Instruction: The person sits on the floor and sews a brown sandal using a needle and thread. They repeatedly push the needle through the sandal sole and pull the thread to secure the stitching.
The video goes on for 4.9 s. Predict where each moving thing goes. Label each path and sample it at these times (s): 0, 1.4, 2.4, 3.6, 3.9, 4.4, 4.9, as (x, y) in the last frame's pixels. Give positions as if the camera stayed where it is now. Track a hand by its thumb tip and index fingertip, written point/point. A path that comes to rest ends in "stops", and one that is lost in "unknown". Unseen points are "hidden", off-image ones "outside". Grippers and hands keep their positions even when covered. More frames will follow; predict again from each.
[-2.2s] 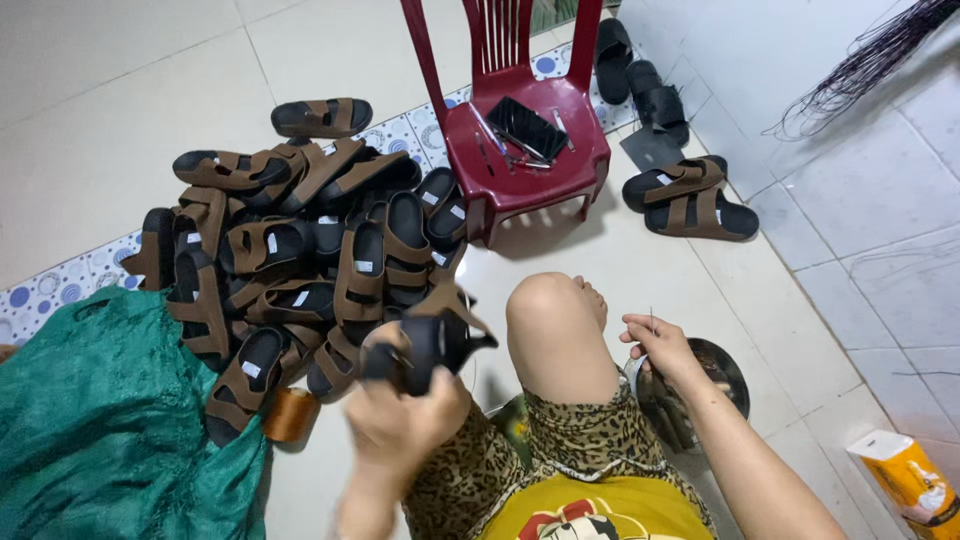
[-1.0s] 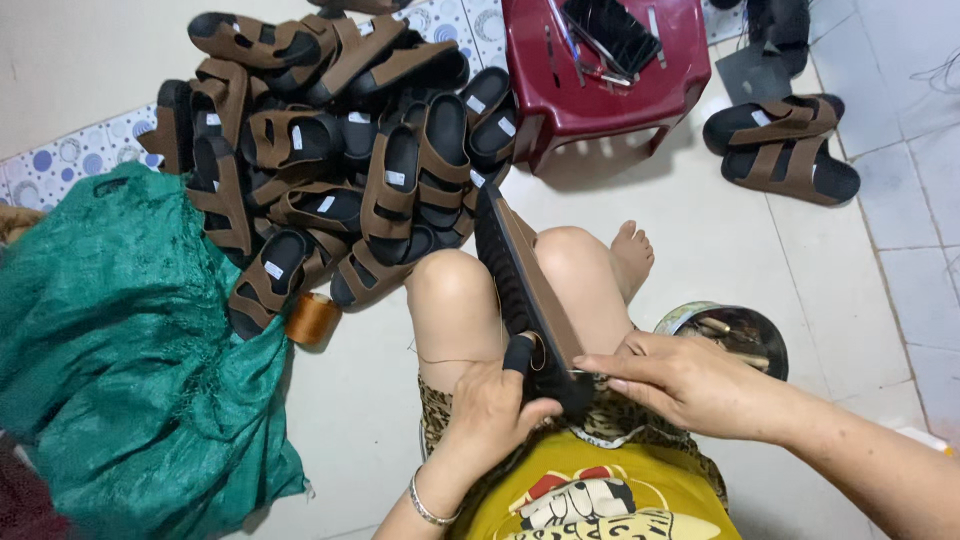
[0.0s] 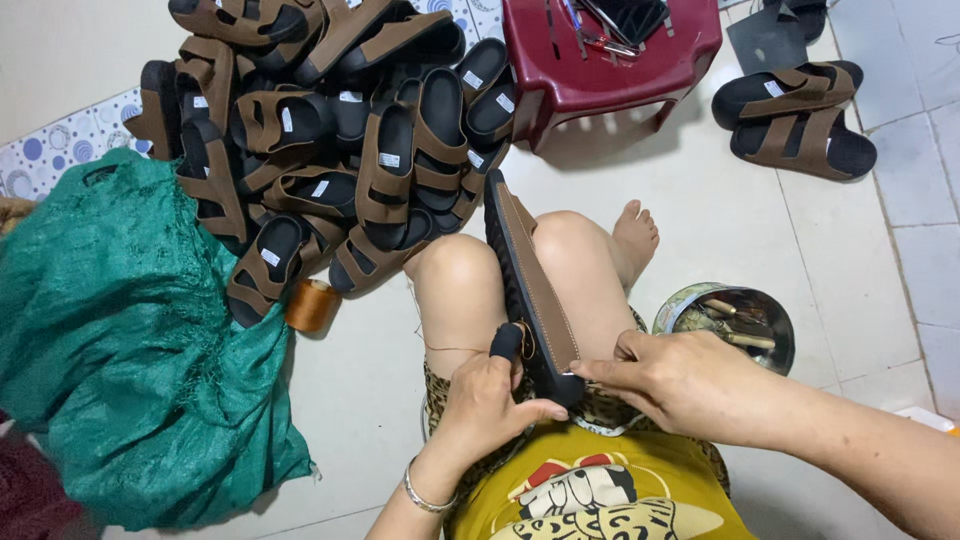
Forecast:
sewing awl needle: (579, 375) (562, 378) hidden (659, 376) (648, 357) (657, 351) (666, 344)
left hand: (566, 416)/(516, 357) (539, 409)/(475, 414) (323, 446)/(317, 418) (461, 375)/(454, 369) (382, 361)/(362, 361) (402, 379)/(392, 380) (338, 361)/(333, 348)
right hand: (610, 394)/(577, 370) (570, 386)/(565, 357) (549, 375)/(534, 339) (662, 402)/(638, 349) (616, 369)/(625, 397) (791, 356)/(790, 378) outside

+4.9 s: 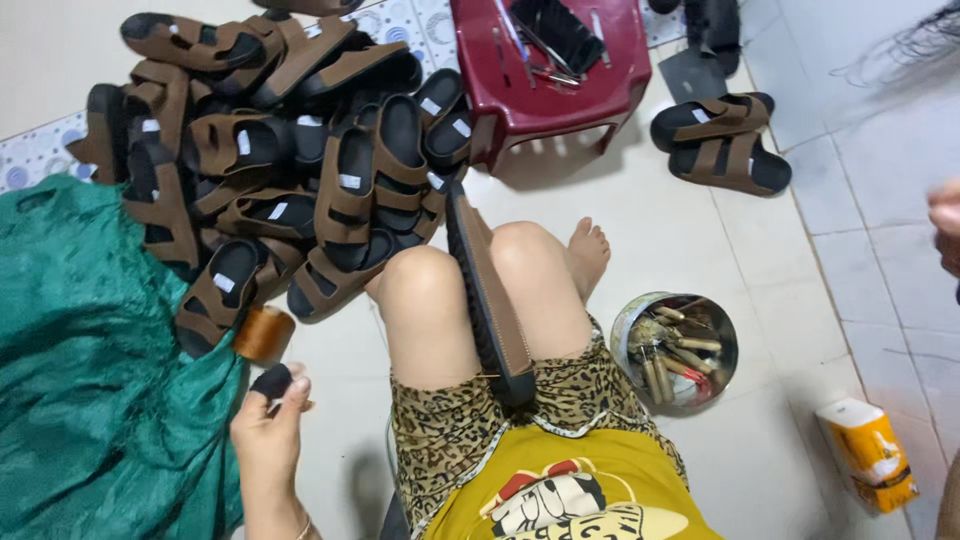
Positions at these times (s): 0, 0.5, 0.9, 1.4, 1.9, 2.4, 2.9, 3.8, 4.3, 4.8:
sewing awl needle: (619, 343) (626, 338) (542, 374) (534, 373) (537, 375) (531, 369) (518, 369) (563, 358) (577, 372) (592, 387)
left hand: (300, 383)/(294, 370) (492, 396)/(460, 425) (495, 397)/(467, 349) (522, 410)/(480, 329) (530, 400)/(484, 333) (531, 391)/(484, 331) (491, 391)/(472, 405) (546, 417)/(541, 436) (492, 412)/(498, 421) (477, 416)/(492, 426)
right hand: (920, 192)/(933, 162) (641, 346)/(613, 318) (573, 388)/(538, 369) (566, 386)/(531, 368) (593, 400)/(537, 367) (567, 379)/(531, 364) (536, 377)/(532, 354) (565, 359)/(568, 382) (539, 365)/(537, 363) (743, 254)/(743, 242)

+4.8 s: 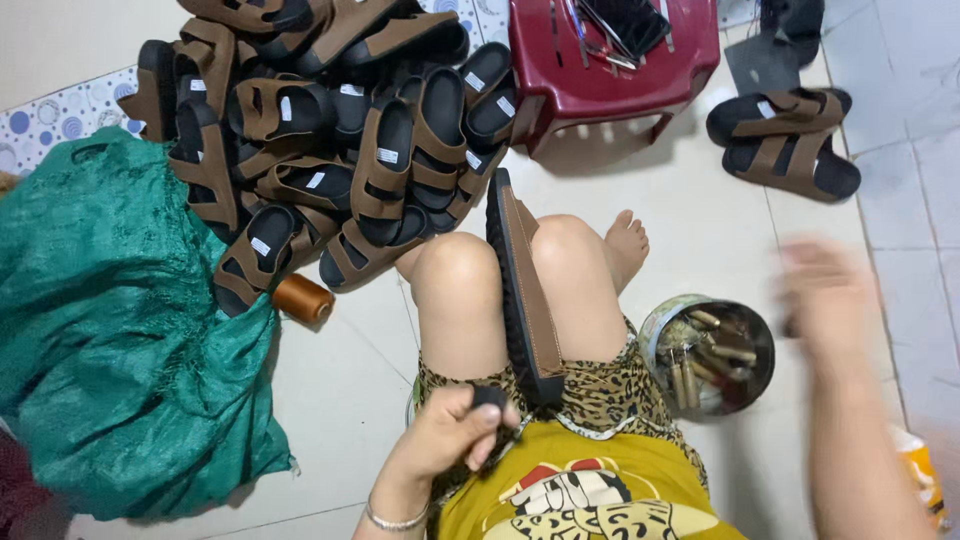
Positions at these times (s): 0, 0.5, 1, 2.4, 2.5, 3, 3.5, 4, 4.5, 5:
sewing awl needle: (624, 398) (641, 418) (623, 295) (566, 360) (564, 360) (545, 360) (545, 356) (626, 348) (592, 387) (596, 382)
left hand: (501, 411)/(515, 421) (353, 300)/(348, 273) (341, 292)/(355, 287) (558, 385)/(517, 318) (557, 383)/(517, 321) (553, 383)/(519, 312) (515, 367)/(519, 364) (477, 352)/(469, 327) (511, 370)/(509, 350) (499, 364)/(491, 370)
right hand: (800, 268)/(801, 255) (598, 420)/(581, 422) (592, 295)/(590, 324) (629, 386)/(565, 351) (623, 385)/(564, 350) (555, 364)/(553, 349) (564, 369)/(551, 334) (614, 357)/(595, 343) (589, 417)/(584, 369) (585, 387)/(579, 373)

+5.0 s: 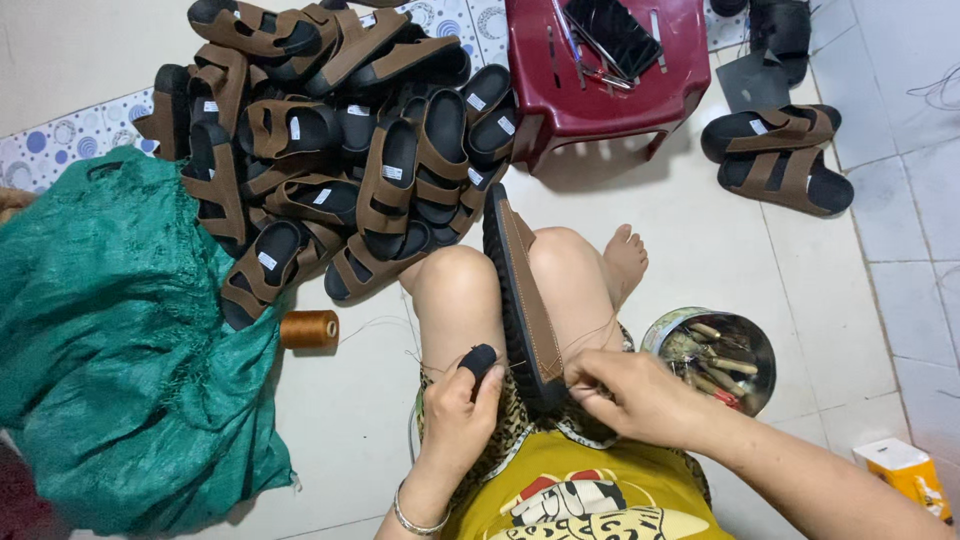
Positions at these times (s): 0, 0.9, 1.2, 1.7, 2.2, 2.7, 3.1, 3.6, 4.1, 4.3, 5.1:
sewing awl needle: (591, 388) (625, 317) (586, 392) (569, 375) (555, 360) (555, 360) (538, 350) (536, 354) (649, 344) (616, 342) (860, 209)
left hand: (496, 371)/(489, 377) (329, 322)/(359, 341) (293, 314)/(323, 337) (331, 317)/(345, 340) (528, 396)/(501, 320) (542, 393)/(511, 324) (545, 386)/(507, 320) (501, 375)/(508, 370) (470, 367)/(466, 350) (404, 355)/(396, 326) (390, 359)/(387, 349)
right hand: (580, 394)/(574, 380) (622, 323)/(615, 284) (568, 392)/(578, 404) (592, 295)/(601, 310) (582, 375)/(543, 350) (588, 377)/(551, 354) (541, 360)/(544, 341) (551, 367)/(543, 340) (647, 350)/(616, 322) (595, 349)/(578, 343) (817, 198)/(816, 198)

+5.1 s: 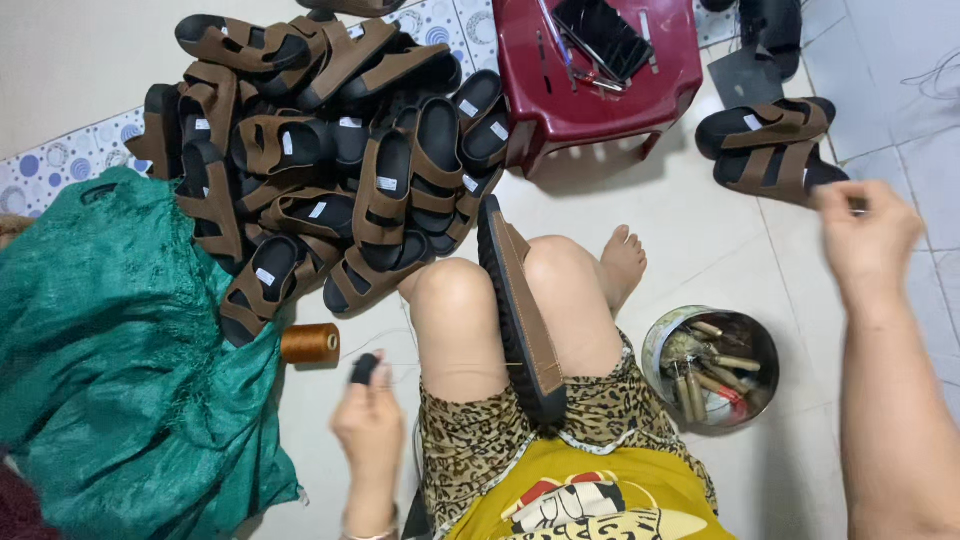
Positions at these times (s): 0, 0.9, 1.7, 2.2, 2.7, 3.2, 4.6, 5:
sewing awl needle: (858, 206) (588, 299) (551, 359) (552, 362) (537, 356) (546, 356) (613, 338) (604, 342)
left hand: (391, 373)/(388, 363) (343, 318)/(367, 331) (535, 399)/(499, 317) (547, 396)/(510, 325) (532, 385)/(495, 345) (525, 382)/(510, 392) (516, 376)/(508, 352) (513, 376)/(507, 352)
right hand: (814, 196)/(813, 195) (563, 302)/(566, 355) (579, 374)/(542, 352) (587, 376)/(547, 354) (541, 360)/(533, 334) (556, 366)/(550, 351) (583, 354)/(588, 372) (568, 353)/(568, 365)

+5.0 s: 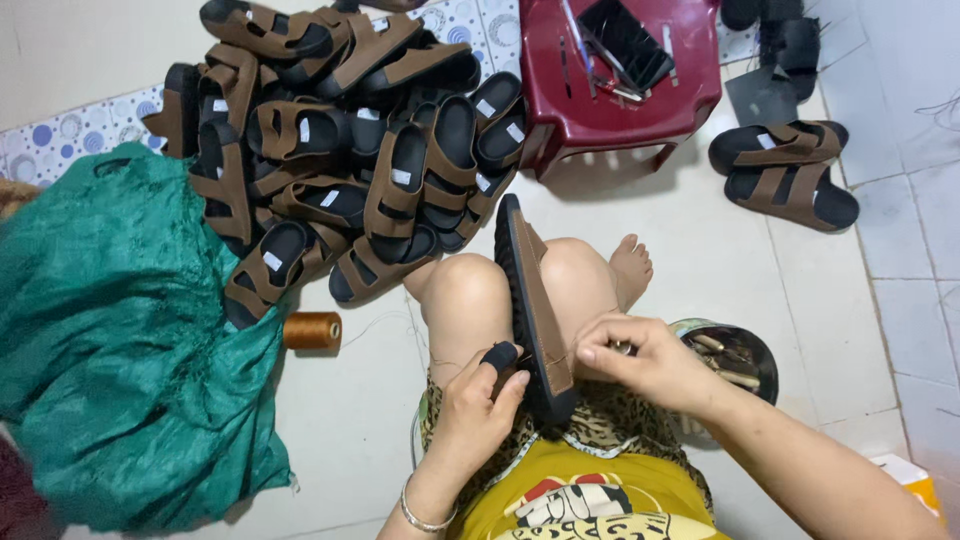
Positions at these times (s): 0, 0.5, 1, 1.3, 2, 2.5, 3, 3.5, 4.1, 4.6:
sewing awl needle: (615, 348) (605, 361) (596, 372) (591, 379) (705, 260) (559, 348) (560, 352) (548, 346) (545, 350) (650, 331)
left hand: (521, 377)/(516, 353) (514, 374)/(487, 398) (417, 353)/(449, 363) (355, 329)/(390, 330) (368, 347)/(375, 356) (539, 393)/(511, 317) (547, 398)/(508, 312) (556, 390)/(507, 313) (505, 366)/(511, 357) (476, 357)/(471, 328)
right hand: (579, 356)/(578, 369) (599, 354)/(579, 333) (696, 281)/(686, 246) (585, 379)/(599, 387) (674, 268)/(678, 230) (591, 364)/(553, 345) (595, 367)/(557, 350) (557, 355)/(562, 341) (558, 361)/(545, 323) (641, 342)/(610, 299)

